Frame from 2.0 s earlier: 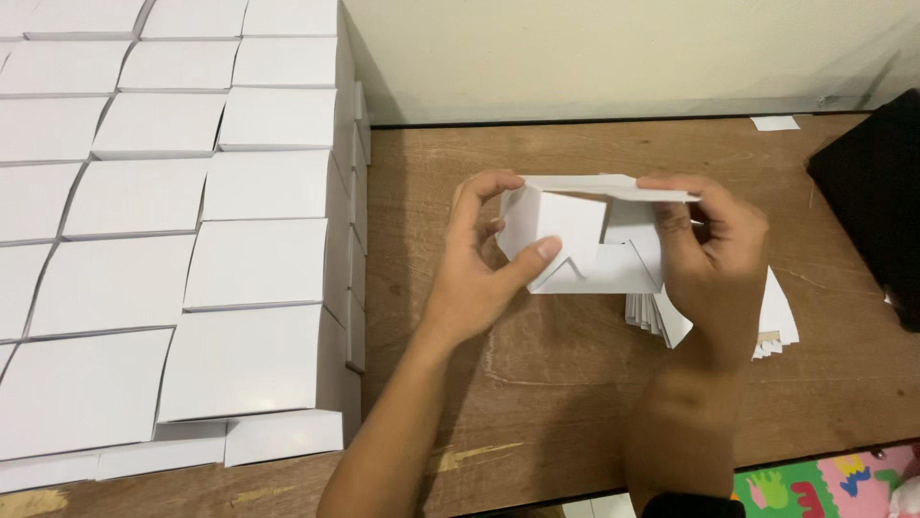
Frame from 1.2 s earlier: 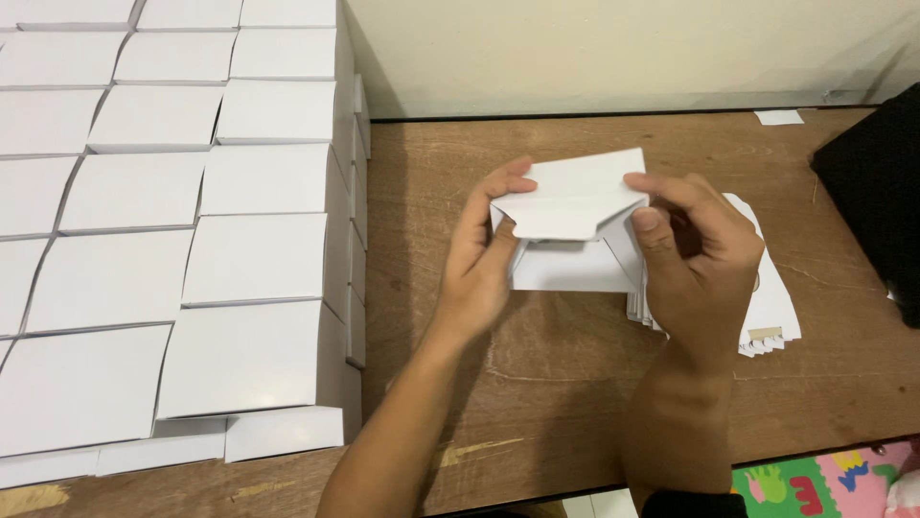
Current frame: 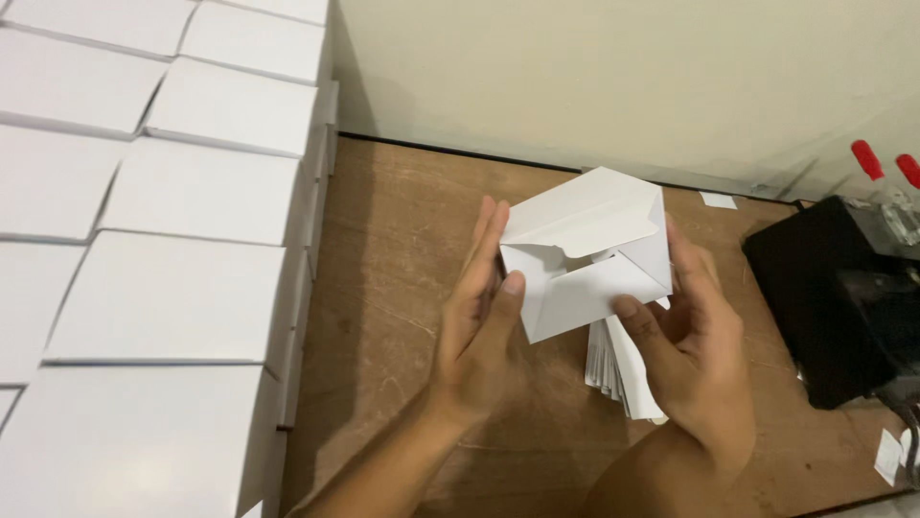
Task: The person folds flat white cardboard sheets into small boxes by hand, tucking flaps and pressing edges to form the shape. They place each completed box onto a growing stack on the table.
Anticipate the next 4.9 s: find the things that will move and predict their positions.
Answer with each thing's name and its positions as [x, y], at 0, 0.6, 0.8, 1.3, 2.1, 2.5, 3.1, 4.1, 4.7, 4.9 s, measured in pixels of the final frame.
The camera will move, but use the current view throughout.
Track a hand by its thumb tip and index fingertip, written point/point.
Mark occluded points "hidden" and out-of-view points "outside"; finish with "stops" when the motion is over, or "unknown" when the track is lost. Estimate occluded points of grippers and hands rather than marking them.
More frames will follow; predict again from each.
white cardboard box: [585, 255] [617, 285] [620, 294] [617, 323] [626, 342] [629, 333] [626, 323] [640, 259] [627, 248] [622, 230]
left hand: [514, 280]/[501, 212] [555, 274]/[559, 205] [562, 263]/[574, 196] [575, 283]/[591, 218] [632, 357]/[618, 252] [619, 335]/[614, 263] [628, 357]/[619, 265] [589, 311]/[522, 237] [599, 320]/[527, 245] [590, 307]/[513, 233]
right hand: [623, 301]/[664, 220] [629, 331]/[682, 241] [625, 345]/[711, 226] [616, 410]/[660, 307] [626, 340]/[653, 272] [627, 339]/[654, 273] [623, 314]/[659, 271] [711, 305]/[727, 275] [689, 302]/[708, 263] [658, 314]/[700, 263]

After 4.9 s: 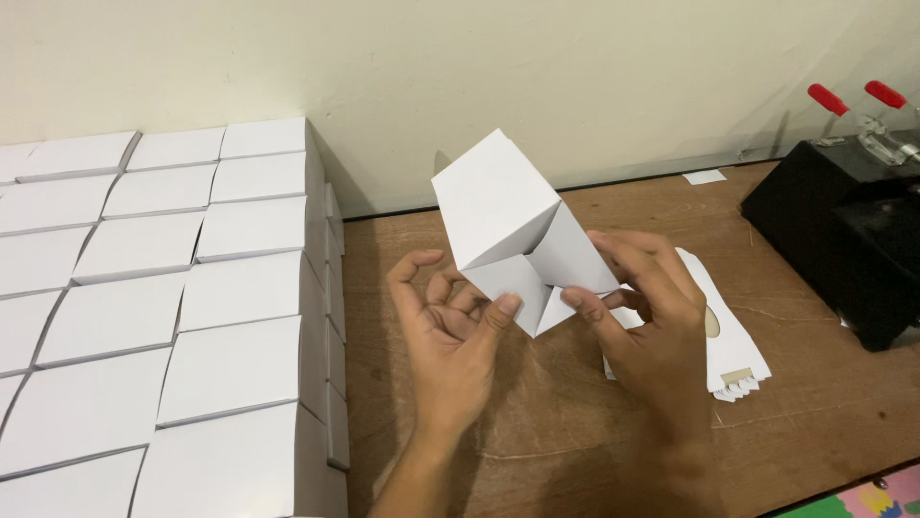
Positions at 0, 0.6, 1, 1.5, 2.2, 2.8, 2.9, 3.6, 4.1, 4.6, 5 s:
white cardboard box: [519, 233] [520, 238] [519, 240] [528, 222] [524, 217] [543, 286] [549, 292] [556, 331] [532, 315] [527, 297] [512, 289]
left hand: [512, 297]/[442, 258] [530, 305]/[458, 260] [533, 311]/[460, 260] [532, 321]/[456, 262] [499, 339]/[429, 241] [523, 343]/[459, 228] [527, 353]/[469, 241] [518, 350]/[491, 251] [554, 370]/[525, 306] [548, 336]/[553, 321] [524, 325]/[518, 334]
right hand: [569, 288]/[588, 241] [562, 296]/[588, 236] [569, 282]/[593, 242] [600, 293]/[601, 235] [590, 293]/[607, 233] [633, 326]/[635, 239] [651, 336]/[632, 241] [633, 350]/[595, 329] [577, 323]/[557, 301] [565, 326]/[559, 324] [545, 307]/[551, 312]

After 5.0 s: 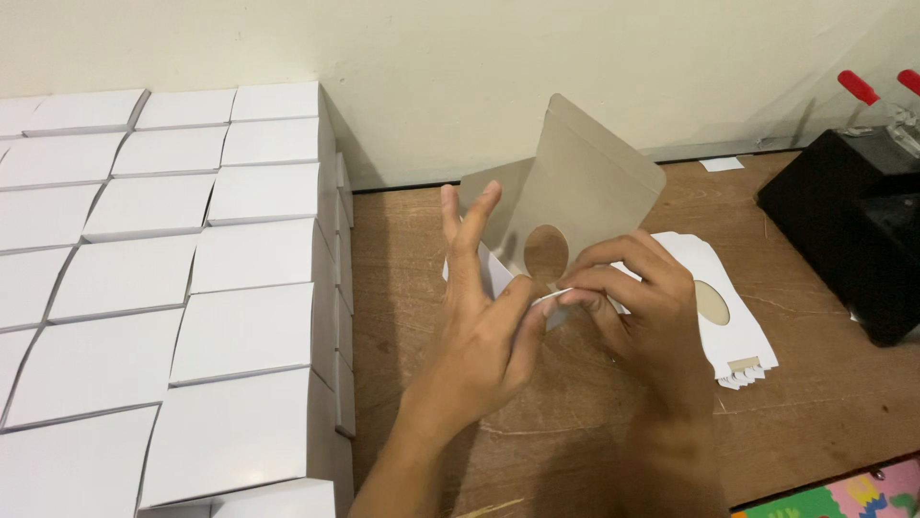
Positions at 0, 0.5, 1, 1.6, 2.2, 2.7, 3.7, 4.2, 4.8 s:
white cardboard box: [532, 263] [514, 256] [509, 257] [547, 253] [585, 313] [580, 304] [564, 255] [565, 254] [551, 262]
left hand: [545, 299]/[536, 309] [508, 286]/[511, 301] [507, 288]/[511, 306] [527, 289]/[508, 251] [547, 413]/[499, 254] [554, 370]/[514, 241] [589, 328]/[495, 224] [561, 300]/[526, 229] [544, 291]/[528, 239]
right hand: [566, 283]/[570, 289] [602, 264]/[562, 269] [567, 269]/[554, 288] [620, 270]/[599, 292] [664, 278]/[652, 301] [724, 292]/[664, 259] [587, 301]/[595, 267] [581, 288]/[594, 244] [561, 308]/[557, 249]

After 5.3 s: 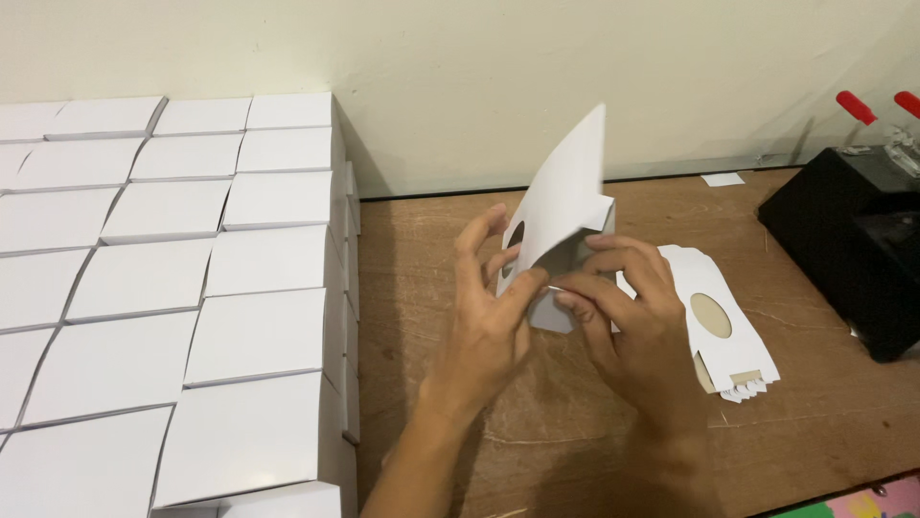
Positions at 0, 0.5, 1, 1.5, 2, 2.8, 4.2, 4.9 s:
white cardboard box: [558, 256] [575, 252] [576, 251] [558, 267] [565, 273] [592, 316] [598, 312] [599, 344]
left hand: [533, 279]/[546, 280] [524, 272]/[531, 291] [505, 273]/[522, 286] [574, 364]/[562, 254] [564, 327]/[569, 258] [559, 398]/[580, 300] [554, 358]/[556, 283] [532, 338]/[500, 244]
right hand: [564, 292]/[558, 282] [555, 289]/[581, 286] [561, 303]/[590, 293] [550, 332]/[595, 293] [544, 311]/[580, 300] [609, 319]/[621, 302] [679, 345]/[628, 286] [702, 342]/[727, 252]

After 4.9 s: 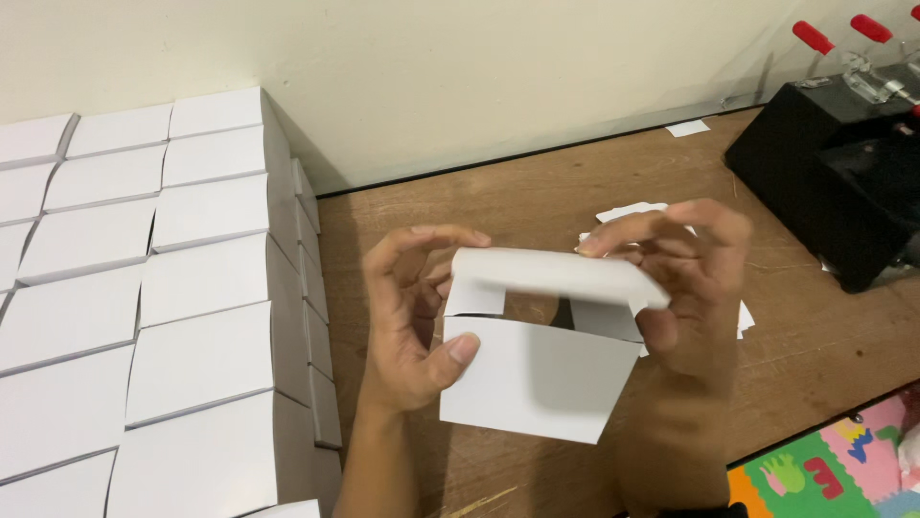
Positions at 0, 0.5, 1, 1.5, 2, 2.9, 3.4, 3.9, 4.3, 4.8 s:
white cardboard box: [543, 334] [530, 305] [520, 298] [524, 299] [505, 289] [486, 280] [490, 281] [488, 285] [499, 286] [510, 283]
left hand: [472, 337]/[429, 238] [485, 381]/[467, 264] [502, 318]/[495, 282] [532, 378]/[503, 286] [504, 313]/[502, 293] [499, 299]/[498, 295] [504, 306]/[499, 300] [487, 313]/[486, 308] [473, 306]/[471, 293] [504, 307]/[509, 275]
right hand: [647, 319]/[671, 216] [564, 307]/[569, 274] [695, 350]/[556, 280] [569, 318]/[555, 283] [549, 300]/[534, 276] [507, 296]/[504, 287] [517, 298]/[527, 287] [550, 294]/[546, 287] [561, 293]/[551, 253] [555, 298]/[545, 263]

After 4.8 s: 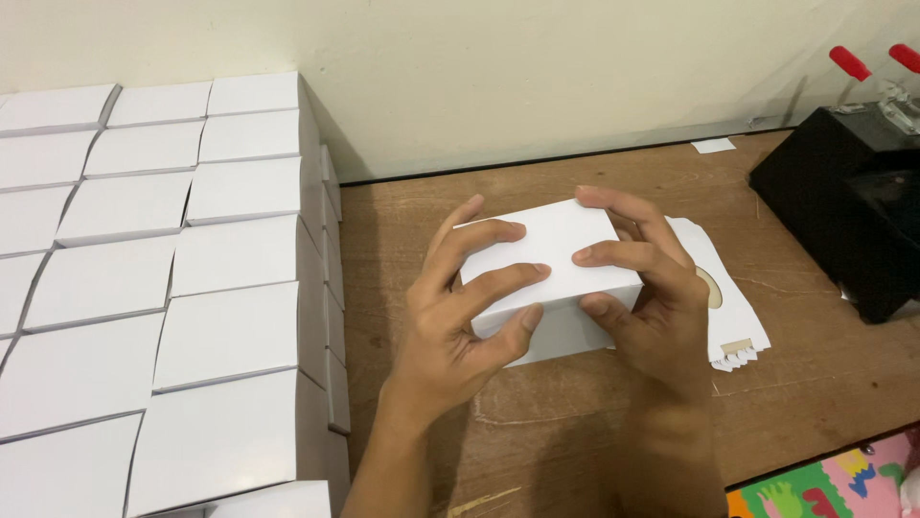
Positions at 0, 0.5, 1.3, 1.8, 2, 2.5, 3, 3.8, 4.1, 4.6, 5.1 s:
white cardboard box: [545, 279] [571, 284] [565, 295] [571, 295] [570, 297] [555, 295] [530, 283] [619, 312] [570, 268] [452, 233] [420, 218]
left hand: [538, 302]/[545, 271] [527, 317]/[566, 284] [553, 348]/[526, 223] [555, 363]/[544, 249] [557, 377]/[545, 254] [534, 373]/[543, 261] [535, 336]/[521, 262] [607, 413]/[617, 363] [546, 338]/[556, 264] [442, 257]/[438, 221] [417, 244]/[393, 220]
right hand: [589, 297]/[580, 262] [622, 303]/[609, 264] [589, 295]/[591, 261] [614, 310]/[607, 291] [610, 318]/[612, 292] [572, 327]/[587, 306] [572, 347]/[545, 309] [669, 370]/[684, 312] [608, 327]/[615, 255] [460, 259]/[463, 218] [433, 243]/[428, 208]

